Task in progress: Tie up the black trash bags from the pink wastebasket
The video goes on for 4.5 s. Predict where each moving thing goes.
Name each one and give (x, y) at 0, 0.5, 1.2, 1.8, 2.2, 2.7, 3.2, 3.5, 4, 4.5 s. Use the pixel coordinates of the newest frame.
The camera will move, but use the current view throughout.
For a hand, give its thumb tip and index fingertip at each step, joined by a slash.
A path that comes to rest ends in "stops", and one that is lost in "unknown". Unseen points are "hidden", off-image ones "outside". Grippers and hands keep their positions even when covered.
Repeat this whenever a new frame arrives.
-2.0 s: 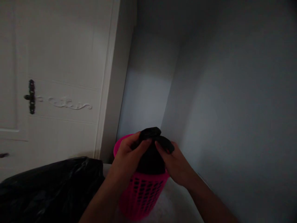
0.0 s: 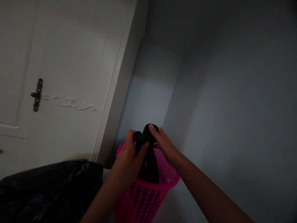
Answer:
knotted black trash bag: (148, 158) (146, 155) (149, 163) (148, 161) (149, 164) (152, 163) (149, 161) (150, 163) (145, 164) (142, 162)
left hand: (148, 143)/(141, 143) (145, 141)/(139, 141) (152, 155)/(147, 147) (144, 145)/(140, 143) (143, 144)/(141, 145) (147, 145)/(145, 145) (153, 144)/(146, 142) (148, 134)/(145, 142) (137, 135)/(137, 138) (125, 128)/(127, 128)
right hand: (150, 125)/(149, 131) (141, 167)/(147, 127) (151, 151)/(142, 151) (150, 152)/(143, 146) (149, 159)/(144, 154) (155, 154)/(149, 143) (155, 154)/(153, 136) (164, 150)/(156, 146) (179, 156)/(172, 157) (185, 154)/(176, 155)

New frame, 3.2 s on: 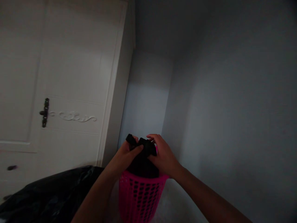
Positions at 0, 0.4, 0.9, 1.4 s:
left hand: (144, 144)/(139, 144) (141, 137)/(140, 144) (133, 139)/(133, 142) (122, 134)/(124, 134)
right hand: (148, 154)/(146, 138) (156, 149)/(150, 146) (171, 153)/(166, 155) (178, 151)/(170, 153)

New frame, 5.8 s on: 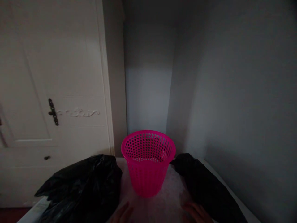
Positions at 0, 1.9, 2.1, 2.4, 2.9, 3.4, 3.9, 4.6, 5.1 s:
open black trash bag: (84, 188) (88, 167) (117, 132) (136, 107) (147, 110) (147, 121) (153, 143) (153, 142) (149, 150)

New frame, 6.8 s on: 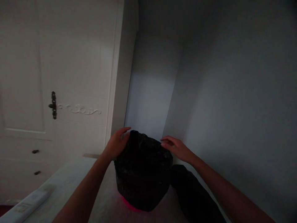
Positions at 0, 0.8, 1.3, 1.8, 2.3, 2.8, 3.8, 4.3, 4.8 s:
open black trash bag: (143, 170) (142, 173) (146, 168) (152, 163) stops
left hand: (129, 134)/(130, 129) (122, 170)/(116, 155) (139, 189)/(124, 170) (131, 171)/(129, 163) (135, 174)/(133, 169) (134, 177)/(132, 171) (136, 177)/(134, 170) (135, 177)/(133, 169) (135, 177)/(133, 168)
right hand: (162, 144)/(160, 142) (144, 174)/(139, 171) unknown

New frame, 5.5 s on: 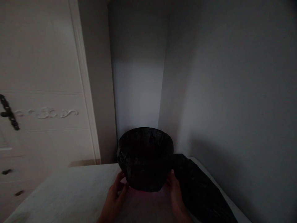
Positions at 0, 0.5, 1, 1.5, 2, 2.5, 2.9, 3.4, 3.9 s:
open black trash bag: (146, 160) (146, 159) (146, 159) (145, 159) (146, 158) (147, 152) (148, 151) (143, 155) (140, 148)
left hand: (128, 182)/(127, 171) (128, 182)/(127, 171) (128, 182)/(128, 171) (126, 181)/(125, 174) (120, 176)/(118, 168) (123, 176)/(116, 162) (124, 168)/(121, 163) (118, 164)/(119, 159) (120, 160)/(118, 155)
right hand: (172, 170)/(162, 169) (172, 170)/(163, 168) (171, 170)/(162, 168) (170, 171)/(162, 170) (171, 174)/(169, 165) (173, 160)/(172, 153) (175, 149)/(173, 145) (166, 154)/(170, 155) (169, 141)/(171, 151)

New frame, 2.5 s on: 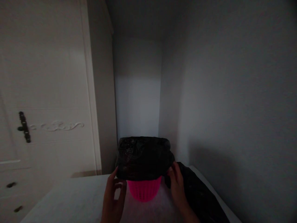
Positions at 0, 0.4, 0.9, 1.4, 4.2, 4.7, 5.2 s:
knotted black trash bag: (200, 195) (200, 195) (200, 195) (200, 195) (200, 195) (197, 196) (196, 137)
open black trash bag: (145, 159) (144, 157) (141, 160) (139, 154) (72, 200) stops
left hand: (124, 182)/(117, 169) (124, 174)/(122, 170) (120, 171)/(120, 167) (121, 167)/(119, 162) unknown
right hand: (170, 166)/(169, 160) (171, 156)/(169, 152) (163, 161)/(167, 162) (165, 149)/(168, 158) (183, 188)/(183, 179) (195, 188)/(187, 176) (211, 130)/(207, 127)

